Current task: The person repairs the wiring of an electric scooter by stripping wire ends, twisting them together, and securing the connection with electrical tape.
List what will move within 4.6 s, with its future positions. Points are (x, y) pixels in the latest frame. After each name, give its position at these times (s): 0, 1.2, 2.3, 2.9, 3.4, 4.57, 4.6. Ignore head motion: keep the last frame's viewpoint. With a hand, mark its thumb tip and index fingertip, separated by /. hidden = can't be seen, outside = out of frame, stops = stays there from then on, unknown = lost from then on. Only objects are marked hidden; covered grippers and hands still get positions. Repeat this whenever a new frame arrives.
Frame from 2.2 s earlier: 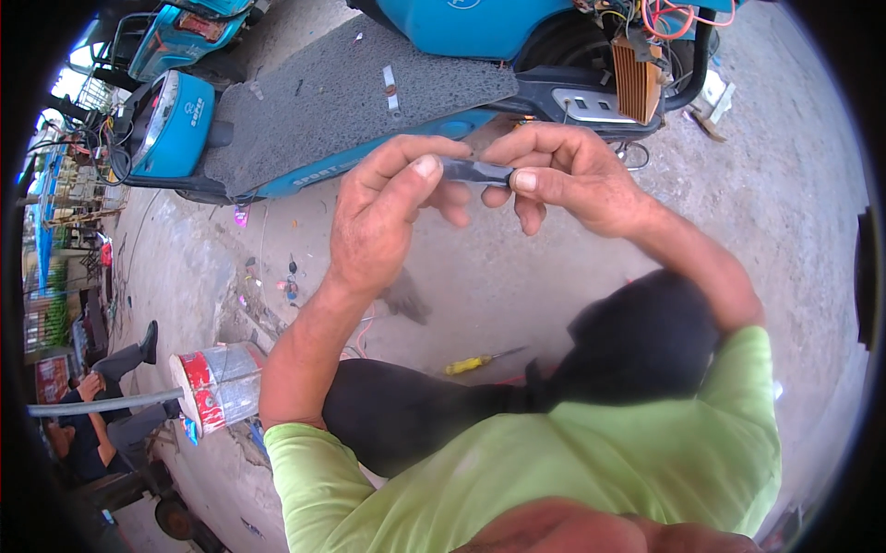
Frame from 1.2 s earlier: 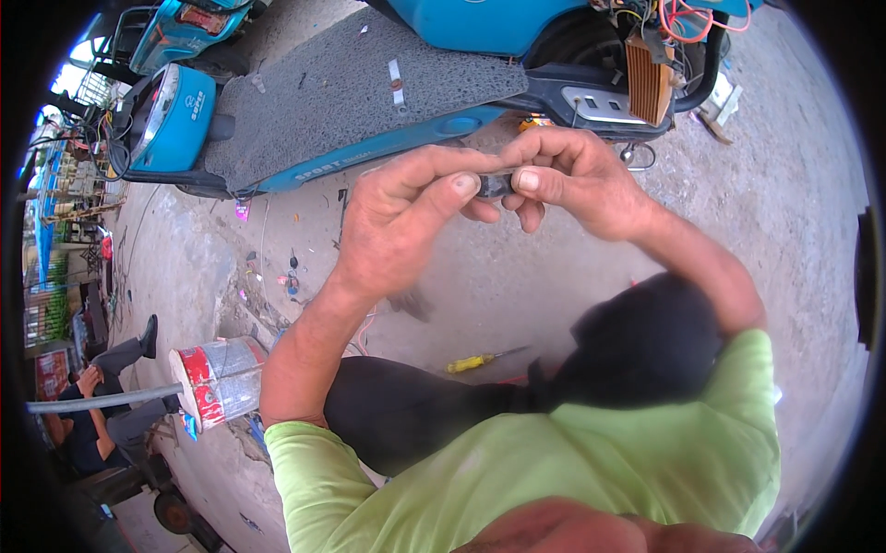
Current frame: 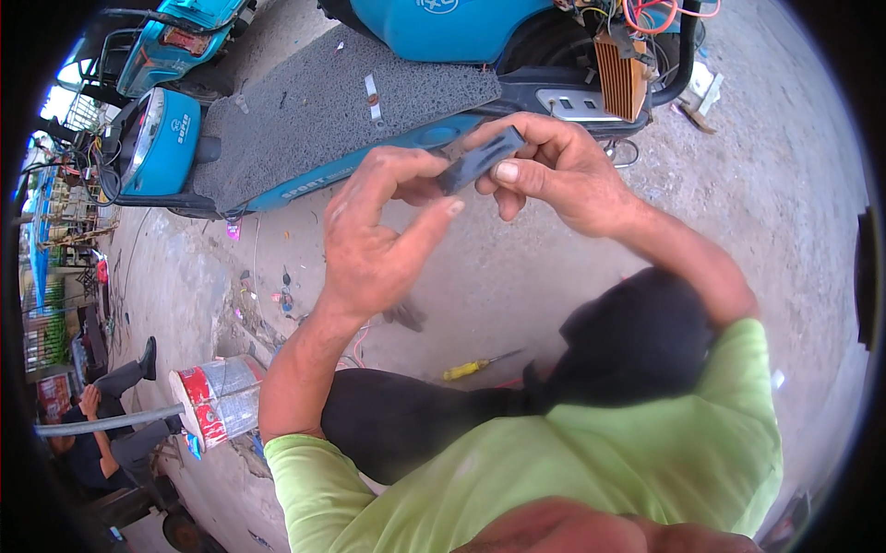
flattened black electrical tape roll: (480, 159) (485, 186) (464, 189) (460, 166) (462, 182) (462, 192) (458, 189)
left hand: (448, 208)/(437, 163) (463, 194)/(456, 196) (415, 160)/(440, 154) (424, 173)/(433, 146) (427, 175)/(440, 164) (449, 210)/(447, 178) (442, 203)/(442, 170)
right hand: (495, 168)/(471, 151) (494, 154)/(500, 197) (486, 183)/(473, 177) (486, 180)/(474, 161) (495, 157)/(476, 202) (500, 212)/(464, 203) (501, 205)/(462, 192)

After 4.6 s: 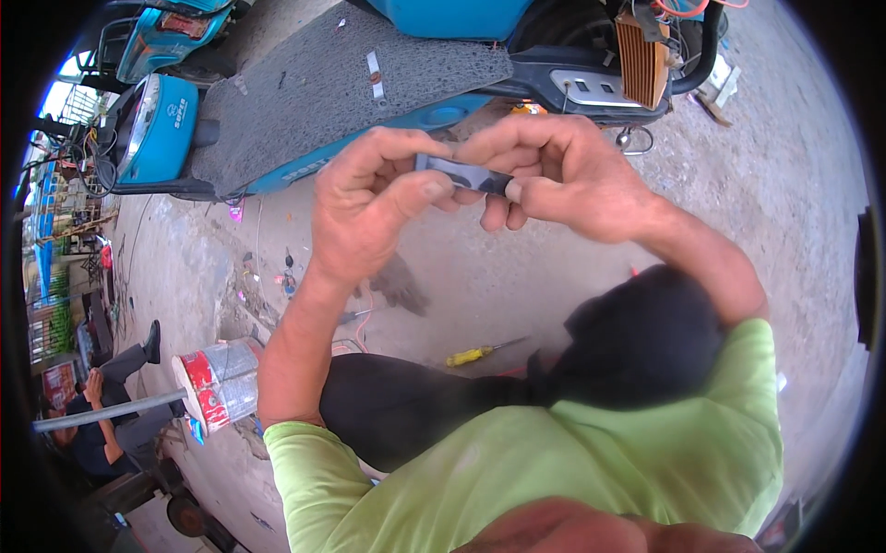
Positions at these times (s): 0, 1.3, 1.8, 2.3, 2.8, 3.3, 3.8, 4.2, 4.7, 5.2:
flattened black electrical tape roll: (465, 174) (483, 180) (469, 181) (473, 182) (473, 168) (487, 166) (485, 168) (490, 173) (487, 175) (483, 180)
left hand: (447, 189)/(447, 153) (458, 187)/(453, 164) (445, 181)/(451, 166) (455, 180)/(454, 168) (438, 182)/(443, 162) (454, 198)/(465, 157) (454, 198)/(468, 180) (459, 199)/(472, 178) stops
right hand: (511, 194)/(469, 178) (492, 194)/(469, 160) (488, 192)/(460, 163) (484, 190)/(459, 165) (482, 186)/(462, 154) (491, 181)/(466, 151) (491, 184)/(467, 158) (496, 190)/(468, 167) stops

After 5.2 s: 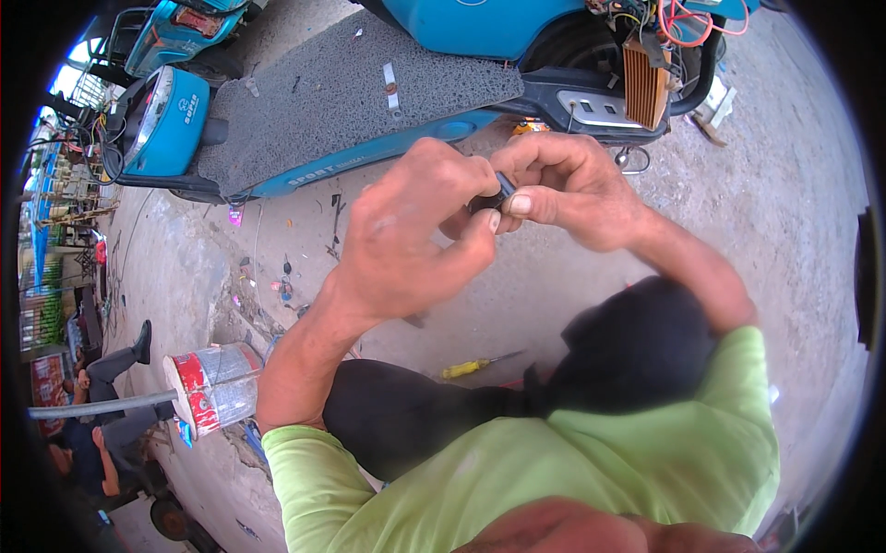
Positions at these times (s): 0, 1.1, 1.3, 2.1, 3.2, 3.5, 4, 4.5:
flattened black electrical tape roll: (498, 191) (500, 190) (502, 193) (497, 201) (496, 214) (499, 171) (498, 206) (496, 203)
left hand: (472, 213)/(487, 189) (478, 214)/(481, 200) (469, 208)/(477, 185) (463, 186)/(477, 165) (469, 203)/(462, 201) (478, 233)/(472, 227) (478, 195)/(489, 170) (474, 216)/(468, 209)
right hand: (510, 203)/(483, 184) (514, 199)/(489, 186) (517, 193)/(488, 179) (515, 187)/(491, 181) (504, 199)/(488, 198) (515, 169)/(494, 165) (513, 192)/(493, 183) (506, 192)/(489, 187)

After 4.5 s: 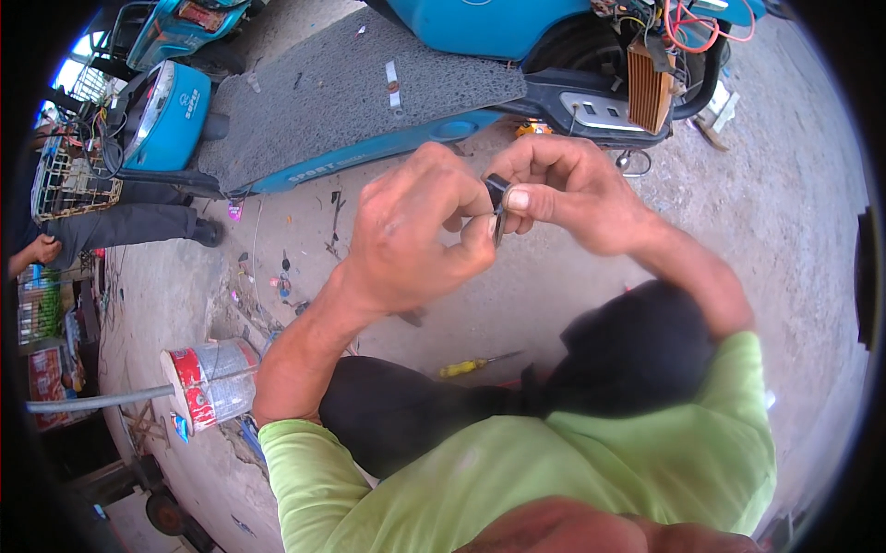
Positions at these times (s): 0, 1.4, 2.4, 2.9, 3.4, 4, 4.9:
flattened black electrical tape roll: (497, 205) (469, 127) outside outside outside hidden hidden
left hand: (475, 218)/(469, 210) (447, 157)/(444, 119) outside outside outside unknown
right hand: (507, 194)/(490, 189) (688, 110)/(677, 65) unknown

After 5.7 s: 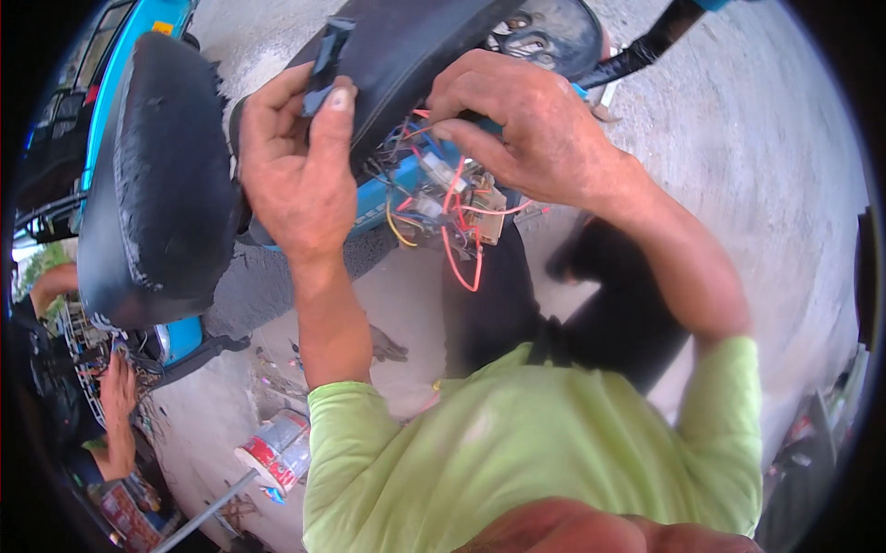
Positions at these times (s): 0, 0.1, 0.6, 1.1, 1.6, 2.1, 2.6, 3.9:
flattened black electrical tape roll: (327, 64) (329, 63) (354, 66) (350, 56) (318, 42) outside hidden (390, 263)
long red wire loop: (451, 256) (451, 256) (457, 252) (462, 249) (467, 245) (461, 258) (478, 242) (482, 246)
left hand: (342, 90)/(311, 70) (345, 88)/(314, 68) (379, 86)/(345, 65) (374, 88)/(339, 69) (334, 83)/(299, 39) (431, 72)/outside (419, 64)/outside (379, 286)/(377, 225)
right hand: (452, 129)/(453, 113) (476, 136)/(477, 123) (502, 187)/(488, 178) (496, 186)/(495, 183) (485, 205)/(491, 198) (480, 211)/(487, 208) (493, 188)/(497, 180) (520, 189)/(500, 185)

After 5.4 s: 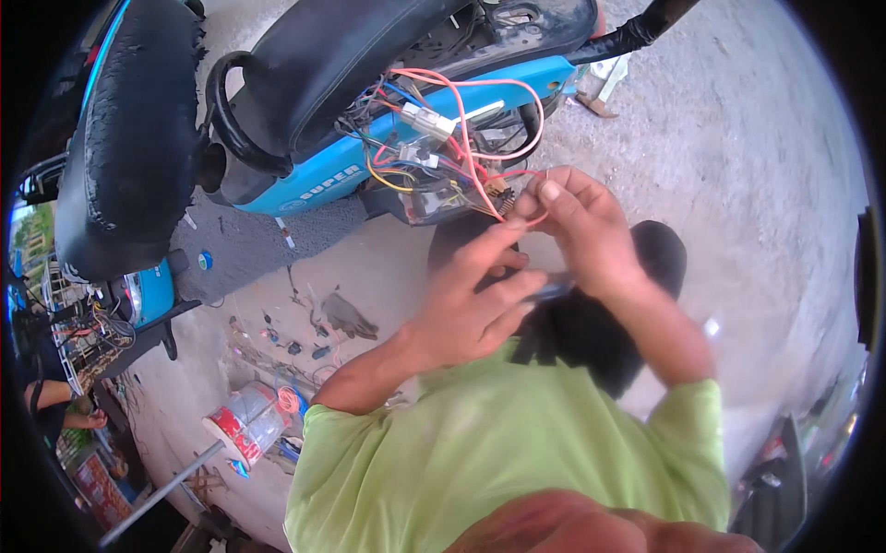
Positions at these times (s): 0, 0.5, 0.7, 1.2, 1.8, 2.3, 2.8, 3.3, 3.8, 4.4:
flattened black electrical tape roll: (545, 290) (491, 235) (498, 234) (510, 227) (511, 252) (490, 257) (496, 225) (472, 240) (462, 252) (491, 261)
long red wire loop: (493, 207) (496, 196) (495, 199) (497, 186) (514, 200) (540, 196) (522, 200) (549, 153) (550, 143) (529, 160)
left hand: (521, 300)/(539, 274) (486, 254)/(475, 218) (499, 249)/(487, 214) (513, 233)/(509, 205) (521, 262)/(517, 232) (495, 265)/(486, 235) (511, 236)/(496, 208) (492, 246)/(477, 217) (476, 260)/(458, 242) (500, 256)/(481, 243)
right hand: (537, 186)/(524, 198) (524, 179)/(515, 184) (520, 185)/(509, 184) (543, 199)/(535, 167) (524, 192)/(507, 186) (523, 219)/(512, 226) (561, 342)/(547, 318) (507, 269)/(483, 216) (533, 228)/(516, 207) (510, 254)/(501, 235)

